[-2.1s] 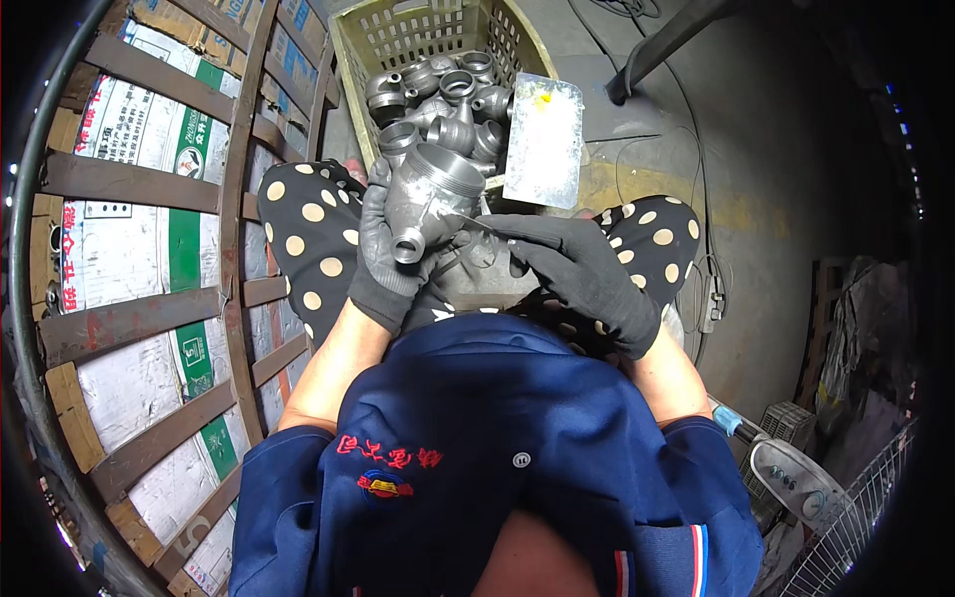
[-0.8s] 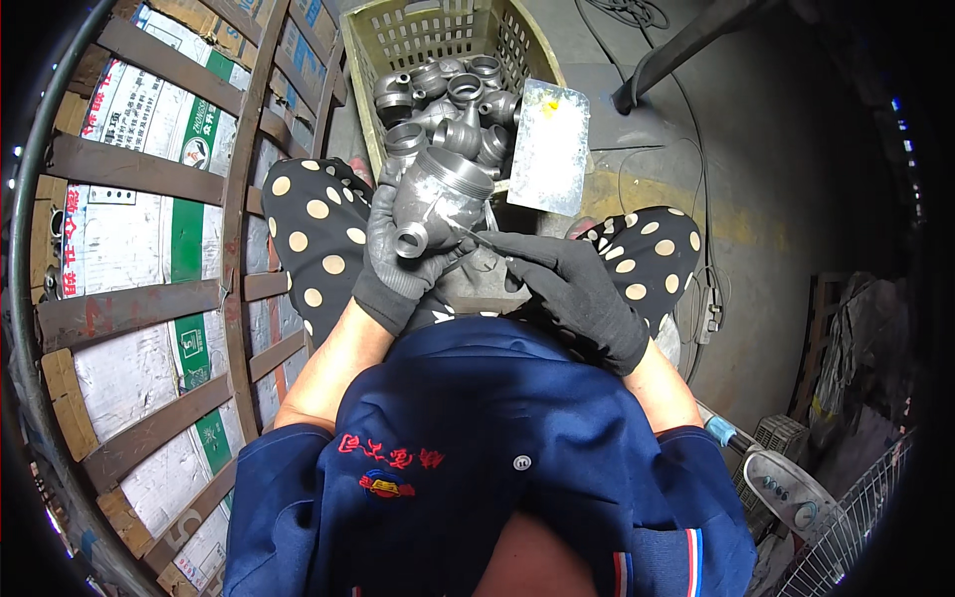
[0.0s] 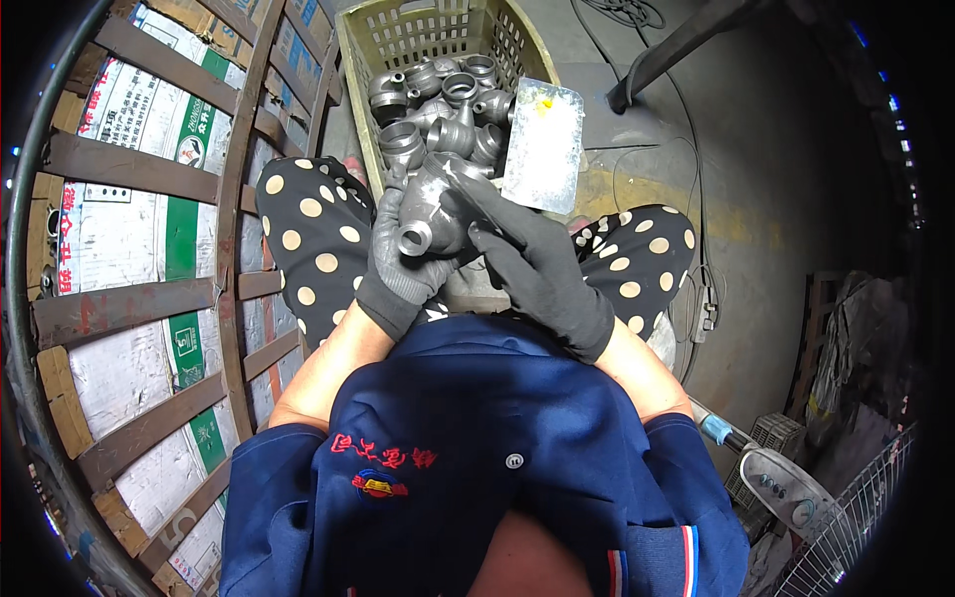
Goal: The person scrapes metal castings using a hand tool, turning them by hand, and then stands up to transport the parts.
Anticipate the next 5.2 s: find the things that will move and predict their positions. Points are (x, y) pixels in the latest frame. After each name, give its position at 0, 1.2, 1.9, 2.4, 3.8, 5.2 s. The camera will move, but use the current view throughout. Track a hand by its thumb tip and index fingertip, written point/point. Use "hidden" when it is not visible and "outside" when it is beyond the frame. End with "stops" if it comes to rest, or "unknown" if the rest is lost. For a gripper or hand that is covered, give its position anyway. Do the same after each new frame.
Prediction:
grey metal casting: (439, 206) (439, 200) (446, 206) (438, 202) (471, 203) (457, 170)
thin metal scraper tool: (469, 200) (506, 218) (490, 225) (517, 212) (527, 186) (499, 208)
left hand: (392, 182)/(447, 179) (390, 187)/(445, 177) (394, 181)/(452, 182) (390, 189)/(441, 180) (429, 197)/(471, 190) (458, 218)/(462, 181)
right hand: (480, 238)/(464, 181) (497, 249)/(482, 201) (497, 250)/(478, 203) (509, 248)/(491, 196) (488, 224)/(479, 173) (532, 251)/(517, 200)

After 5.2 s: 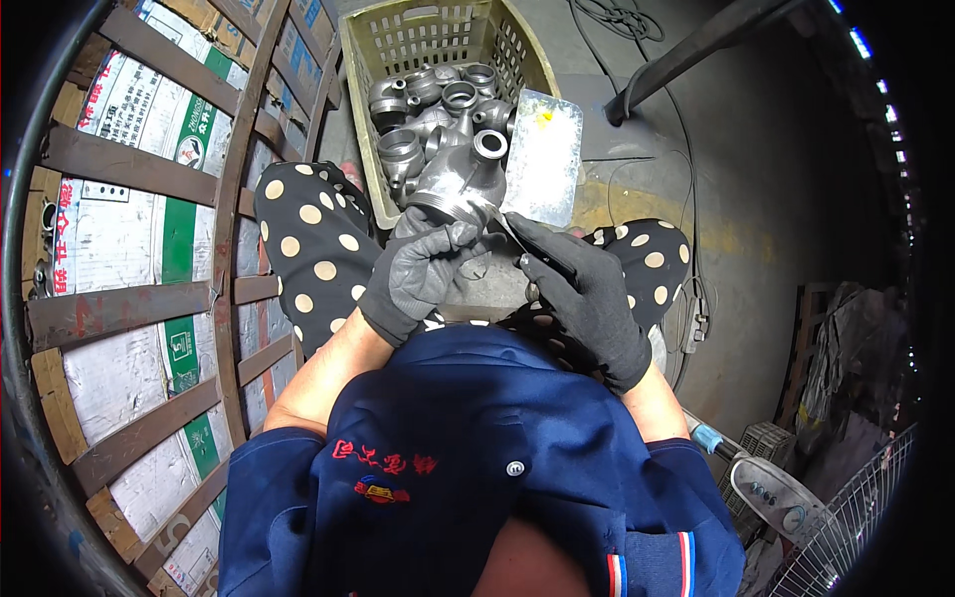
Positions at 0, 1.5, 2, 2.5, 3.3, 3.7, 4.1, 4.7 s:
left hand: (459, 230)/(464, 194) (462, 231)/(462, 202) (457, 233)/(458, 206) (463, 233)/(463, 216) (467, 236)/(471, 216) (464, 240)/(467, 213) (465, 239)/(477, 217) (463, 256)/(473, 222)
right hand: (533, 266)/(519, 215) (545, 251)/(524, 220) (527, 250)/(507, 214) (533, 247)/(510, 212) (526, 261)/(504, 224) (532, 253)/(505, 224) (535, 252)/(515, 219) (534, 259)/(506, 230)

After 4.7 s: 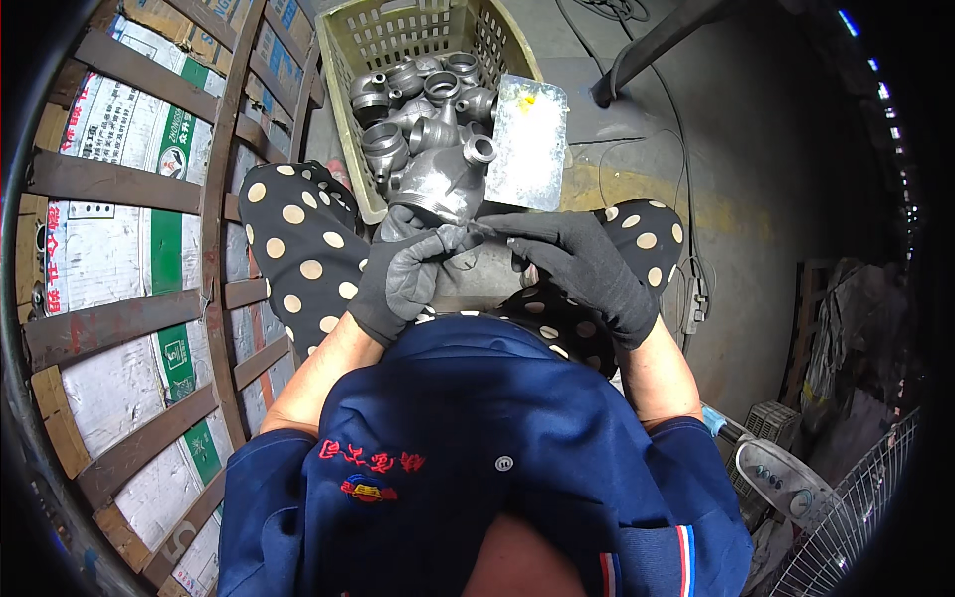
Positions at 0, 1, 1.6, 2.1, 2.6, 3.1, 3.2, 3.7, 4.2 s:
thin metal scraper tool: (472, 224) (460, 220) (477, 194) (487, 210) (482, 208) (477, 211) (476, 214) (481, 214) (475, 225)
left hand: (448, 246)/(456, 211) (452, 240)/(450, 208) (454, 234)/(450, 207) (444, 228)/(437, 205) (446, 228)/(448, 202) (447, 239)/(450, 213) (446, 234)/(446, 206) (449, 233)/(451, 205) (448, 227)/(447, 195)
right hand: (518, 245)/(489, 218) (468, 258)/(449, 201) (480, 227)/(465, 197) (491, 240)/(478, 209) (517, 248)/(498, 205) (515, 243)/(492, 208) (517, 243)/(493, 208) (521, 241)/(493, 208) (520, 249)/(493, 225)

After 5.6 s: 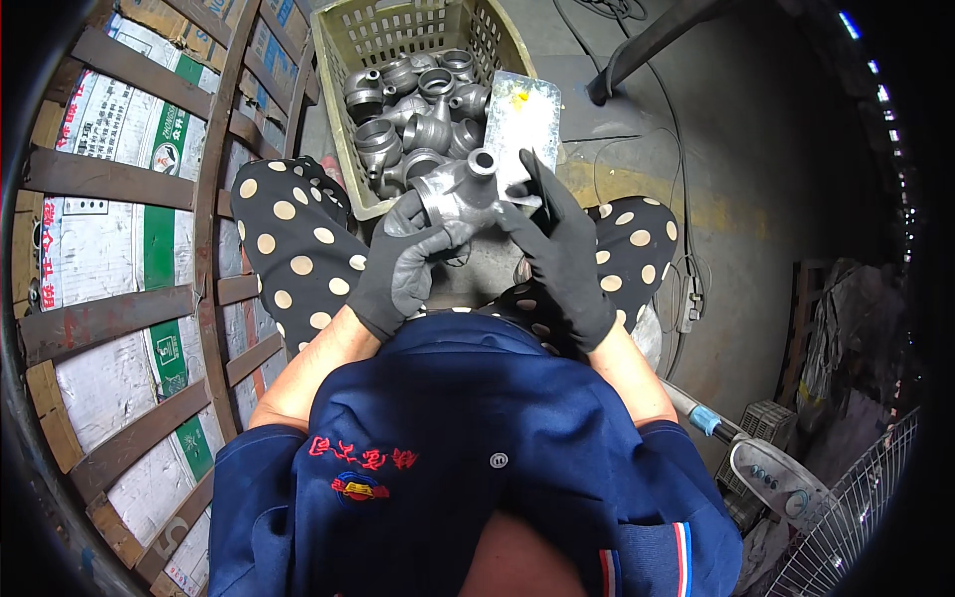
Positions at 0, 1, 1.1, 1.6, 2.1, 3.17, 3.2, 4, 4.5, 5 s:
grey metal casting: (457, 194) (469, 208) (475, 208) (499, 201) (450, 176) (411, 189) stops
thin metal scraper tool: (537, 182) (542, 190) (547, 181) (573, 172) (544, 188) (456, 207) (454, 207) (444, 198) (445, 205) (444, 209)
left hand: (456, 225)/(453, 183) (465, 232)/(466, 206) (465, 235)/(469, 206) (473, 249)/(483, 197) (395, 169)/(466, 159) (351, 163)/(417, 154) (350, 164)/(417, 155) (346, 163)/(420, 161) (348, 164)/(417, 171) (358, 168)/(415, 167)
right hand: (504, 204)/(518, 161) (502, 224)/(511, 166) (510, 215)/(519, 159) (517, 194)/(526, 162) (487, 207)/(498, 175) (510, 237)/(479, 196) (508, 236)/(476, 195) (509, 229)/(470, 189) (492, 229)/(474, 201) (511, 229)/(466, 196)

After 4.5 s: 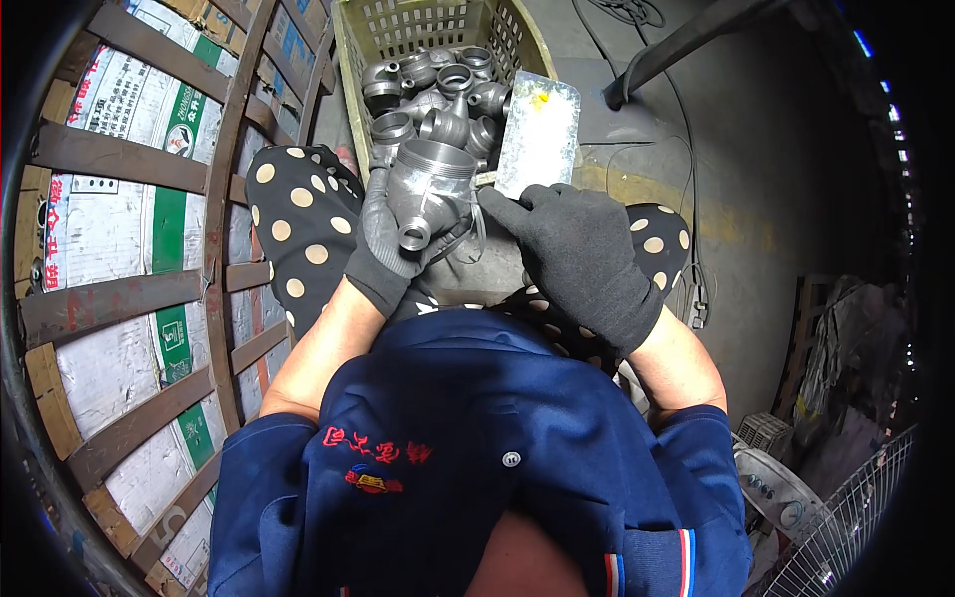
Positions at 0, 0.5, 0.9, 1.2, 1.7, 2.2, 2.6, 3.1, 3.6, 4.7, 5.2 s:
grey metal casting: (430, 190) (427, 190) (431, 190) (432, 190) (438, 197) (440, 199) (446, 193) (438, 182) (449, 167) (447, 177) hidden
thin metal scraper tool: (469, 201) (467, 206) (472, 206) (501, 158) (480, 162) (488, 163) (500, 153) (552, 163) (541, 188) (548, 188) (565, 160)
left hand: (369, 154)/(436, 165) (377, 159)/(435, 162) (382, 161)/(438, 164) (383, 162)/(438, 163) (382, 160)/(435, 154) (394, 162)/(452, 160) (398, 162)/(460, 160) (382, 148)/(434, 140) (395, 145)/(393, 116) (411, 140)/(410, 120) unknown
right hand: (515, 229)/(498, 200) (532, 230)/(489, 195) (530, 231)/(499, 202) (511, 220)/(497, 167) (460, 210)/(460, 155) (477, 220)/(468, 159) (488, 200)/(506, 150) (516, 184)/(515, 173) (512, 207)/(493, 196) (534, 211)/(508, 213) (554, 187)/(537, 169)

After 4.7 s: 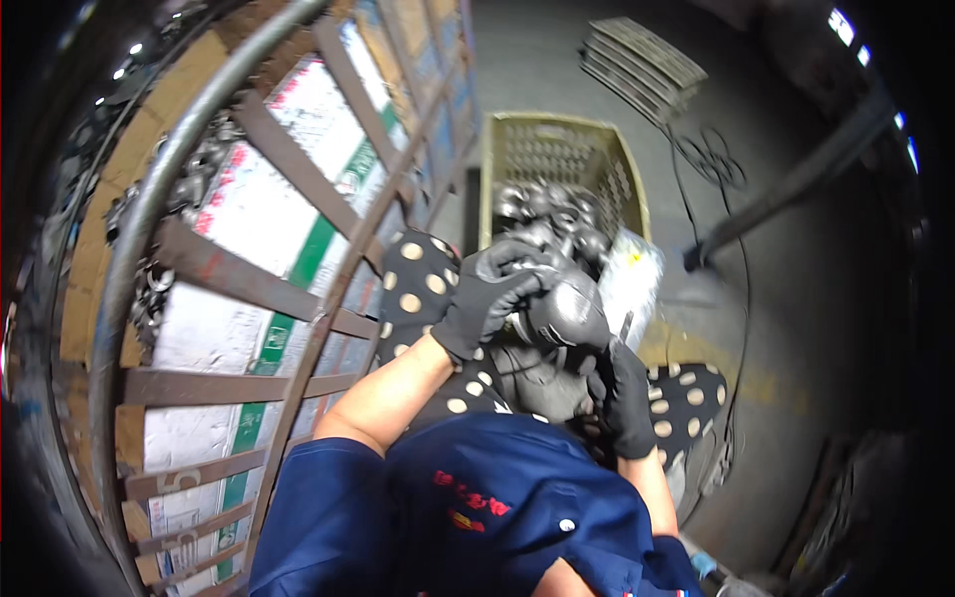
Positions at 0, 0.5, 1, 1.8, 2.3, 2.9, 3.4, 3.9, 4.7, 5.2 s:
thin metal scraper tool: (624, 331) (640, 311) (645, 300) (626, 296) (625, 292) (645, 266) (636, 269) (633, 265) (635, 315) (616, 323)
grey metal casting: (509, 251) (509, 251) (509, 251) (507, 256) (551, 247) (570, 321) (573, 335) (574, 333) (561, 302) (556, 299)
right hand: (610, 347)/(589, 345) (628, 332)/(618, 314) (634, 315)/(620, 301) (615, 309)/(600, 302) (610, 314)/(601, 303) (618, 287)/(604, 277) (606, 292)/(594, 283) (603, 286)/(592, 275) (608, 333)/(598, 320) (589, 344)/(582, 326)

